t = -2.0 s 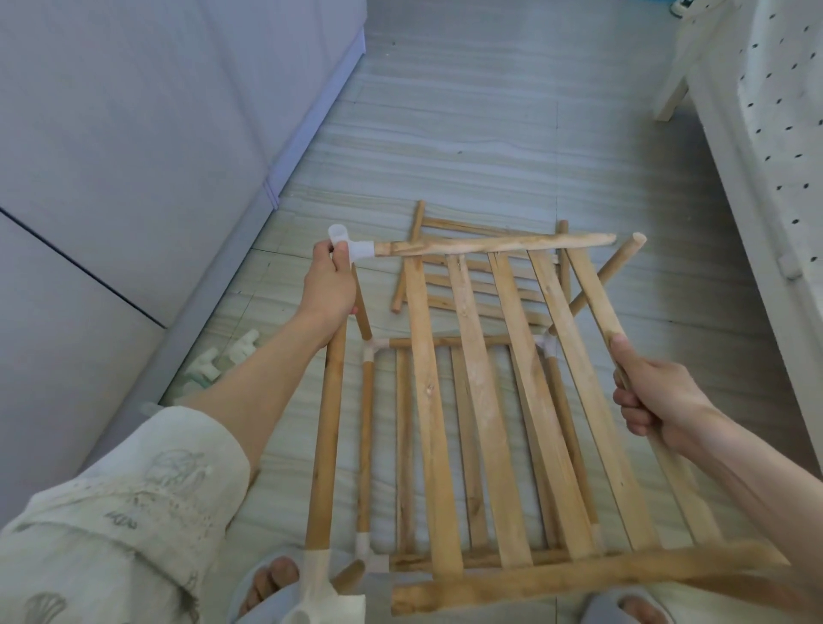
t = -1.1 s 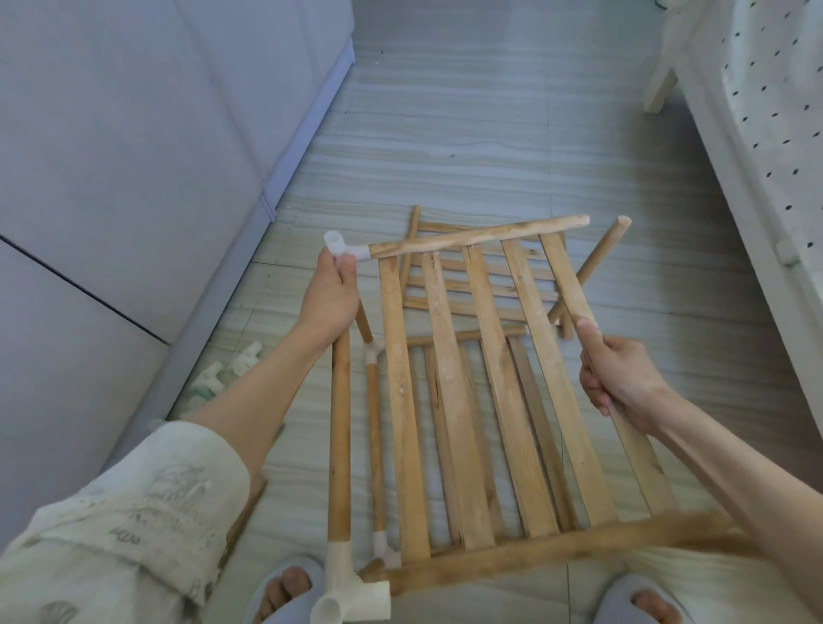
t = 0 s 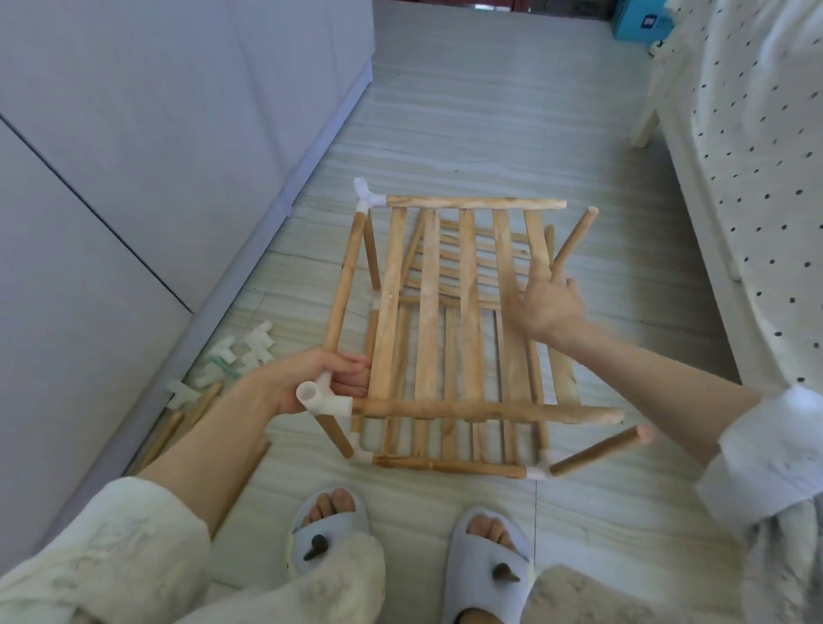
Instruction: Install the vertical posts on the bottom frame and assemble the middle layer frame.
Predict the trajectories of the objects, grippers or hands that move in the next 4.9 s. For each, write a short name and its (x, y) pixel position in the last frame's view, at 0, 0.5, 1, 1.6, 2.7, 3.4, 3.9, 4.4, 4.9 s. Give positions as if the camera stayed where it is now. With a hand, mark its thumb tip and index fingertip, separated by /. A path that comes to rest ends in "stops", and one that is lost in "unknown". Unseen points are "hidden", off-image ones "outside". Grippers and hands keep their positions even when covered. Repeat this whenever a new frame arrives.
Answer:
slatted wooden shelf panel: (468, 304) (472, 302) (476, 296) (477, 301) (483, 309) (488, 311) (493, 318) (502, 324) (497, 319)
left hand: (363, 376)/(387, 375) (359, 372)/(376, 362) (349, 367)/(357, 351) (307, 370)/(326, 353) (364, 423)/(350, 400) (368, 425)/(375, 401) (365, 423)/(377, 407) (374, 407)/(369, 378) (386, 398)/(386, 340)
right hand: (512, 293)/(529, 257) (386, 411)/(395, 397) (390, 404)/(386, 387) (391, 413)/(384, 393) (395, 416)/(390, 403) (387, 427)/(398, 416) (387, 421)/(401, 414) (391, 416)/(406, 409) (390, 415)/(394, 389)

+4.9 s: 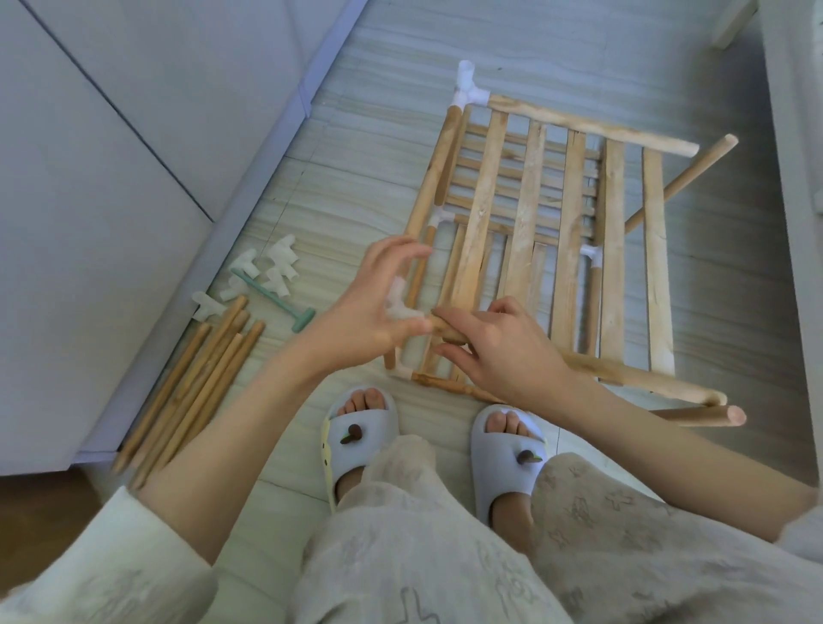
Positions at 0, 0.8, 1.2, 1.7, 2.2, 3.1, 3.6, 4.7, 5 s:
slatted wooden shelf panel: (567, 238) (565, 236) (565, 233) (566, 236) (563, 247) (557, 246) (557, 224) (559, 218) (558, 214)
left hand: (437, 319)/(438, 256) (421, 248)/(433, 239) (425, 255)/(434, 238) (423, 267)/(435, 238) (434, 228)/(427, 192) (394, 218)/(412, 209) (388, 260)/(415, 261) (390, 263)/(417, 276) (388, 264)/(413, 265)
right hand: (438, 337)/(439, 311) (453, 328)/(480, 339) (450, 326)/(478, 336) (483, 284)/(492, 268) (640, 226)/(606, 263) (642, 225)/(621, 256) (543, 209)/(548, 192) (421, 175)/(414, 176) (446, 211)/(435, 210)

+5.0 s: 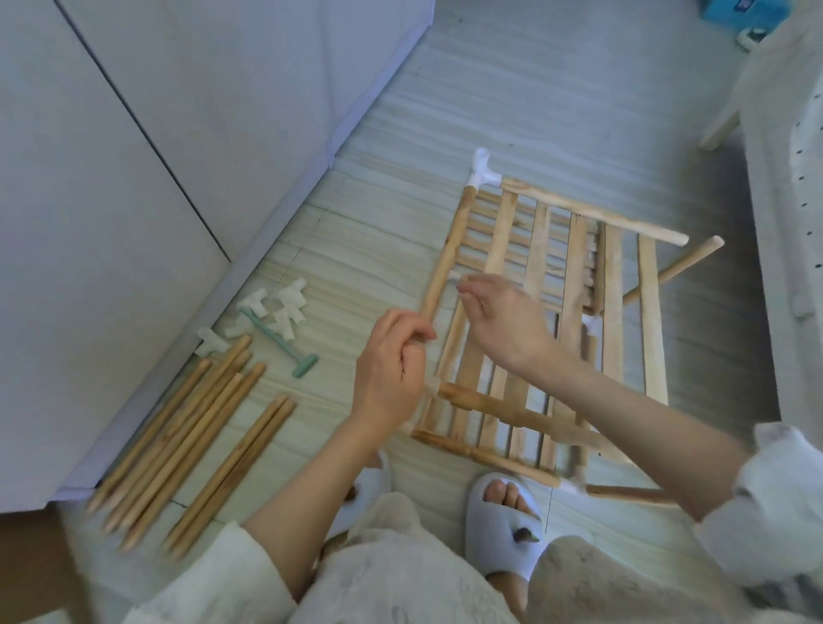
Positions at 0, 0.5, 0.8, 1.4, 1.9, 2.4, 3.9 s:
slatted wooden shelf panel: (570, 306) (562, 280) (555, 286) (557, 289) (551, 321) (551, 321) (569, 293)
wooden rack frame with white joints: (518, 367) (502, 334) (502, 327) (500, 330) (508, 357) (508, 357) (525, 345)
white plastic corner connector: hidden hidden hidden (303, 292) (559, 267) outside (677, 472)
left hand: (409, 339)/(431, 340) (372, 267)/(390, 261) (290, 335)/(286, 297) (312, 299)/(307, 288) (549, 257)/(598, 229) outside (575, 423)/(602, 410)
right hand: (466, 293)/(454, 287) (442, 354)/(428, 318) (438, 316)/(427, 314) (448, 322)/(435, 316) (594, 264)/(573, 231) (814, 439)/(821, 420) (685, 480)/(673, 456)

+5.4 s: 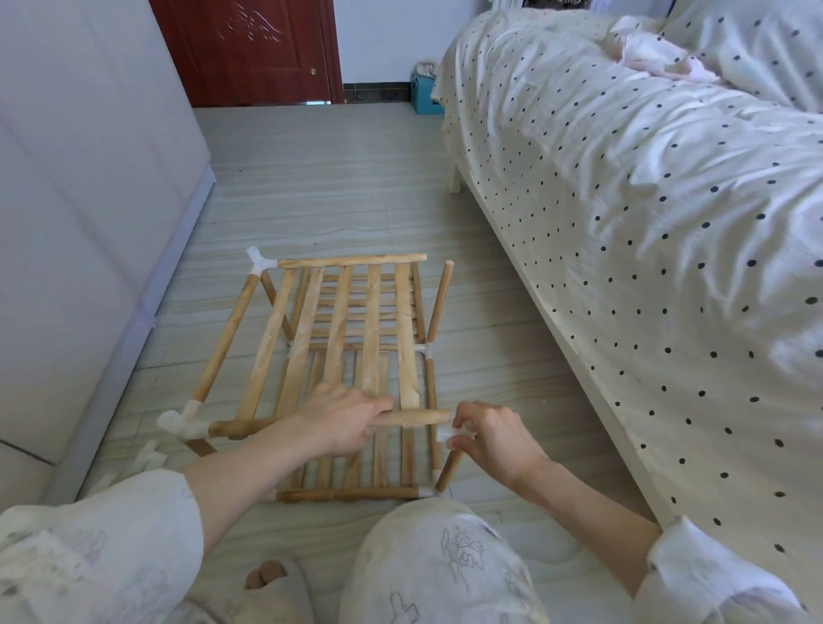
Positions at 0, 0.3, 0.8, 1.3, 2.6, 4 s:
white plastic corner connector: (453, 431) (461, 433) (468, 433) (460, 428) (452, 430) (441, 408)
left hand: (373, 417)/(393, 405) (365, 422)/(387, 417) (431, 430)/(429, 401) (426, 431)/(414, 404) (399, 431)/(388, 438) (374, 425)/(381, 412)
right hand: (447, 433)/(453, 421) (459, 432)/(463, 422) (459, 435)/(466, 425) (447, 424)/(450, 413) (443, 361)/(417, 386) (416, 365)/(434, 390)

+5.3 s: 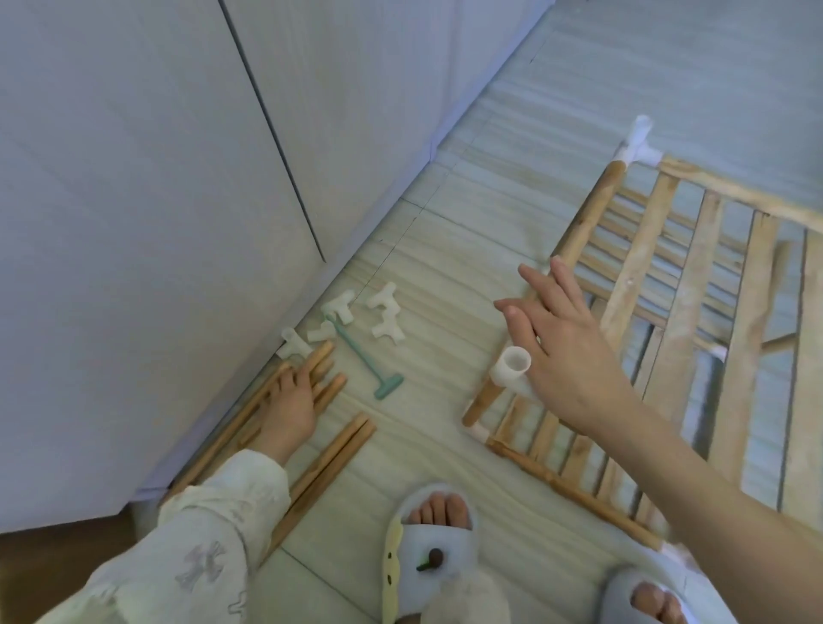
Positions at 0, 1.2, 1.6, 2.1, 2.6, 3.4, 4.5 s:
slatted wooden shelf panel: (733, 373) (733, 373) (733, 373) (716, 336) (715, 333) (727, 340) (694, 433)
wooden rack frame with white joints: (624, 392) (624, 392) (624, 392) (633, 387) (629, 383) (638, 392) (619, 431)
round wooden rod: (270, 412) (783, 209) outside outside outside outside outside
left hand: (318, 394)/(300, 362) outside outside outside outside outside (794, 458)/(808, 424)
right hand: (512, 303)/(488, 295) (671, 321)/(654, 335) outside outside outside outside outside

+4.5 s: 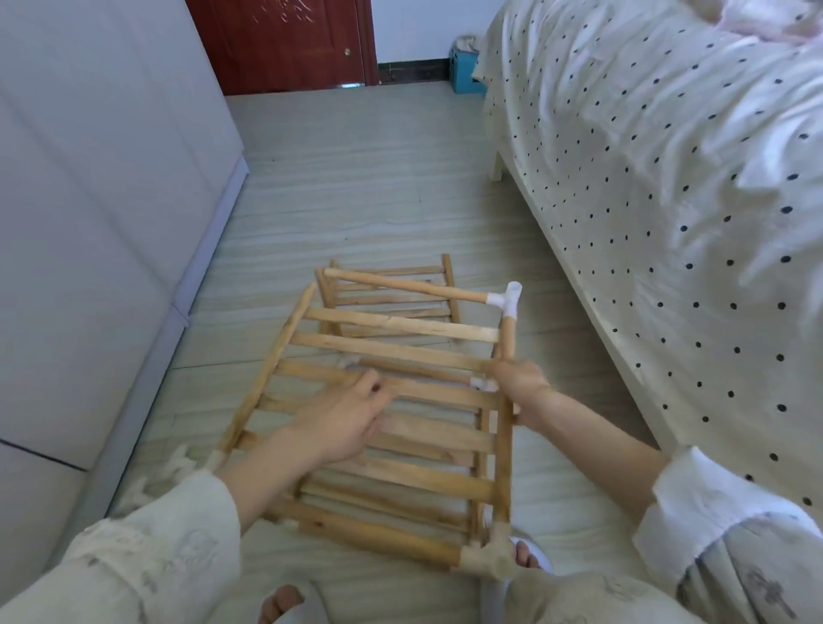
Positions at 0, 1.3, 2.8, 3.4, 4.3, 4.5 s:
slatted wooden shelf panel: (392, 422) (419, 425) (390, 411) (413, 398) (401, 404) (401, 404)
wooden rack frame with white joints: (392, 444) (409, 439) (393, 434) (409, 426) (383, 441) (383, 441)
white plastic corner connector: (508, 300) (351, 268) (342, 277) (390, 269) (379, 268) (379, 268)
round wooden rod: (406, 284) (314, 323) (320, 324) (332, 323) (337, 318) (337, 318)
left hand: (386, 414)/(395, 389) (234, 369)/(247, 367) (240, 373)/(260, 369) (254, 339)/(273, 345) (185, 436)/(203, 427) (170, 542)/(180, 530)
right hand: (482, 363)/(488, 371) (309, 355)/(318, 342) (298, 305)/(306, 309) (407, 243)/(412, 265) (226, 372)/(233, 343) (205, 429)/(211, 401)

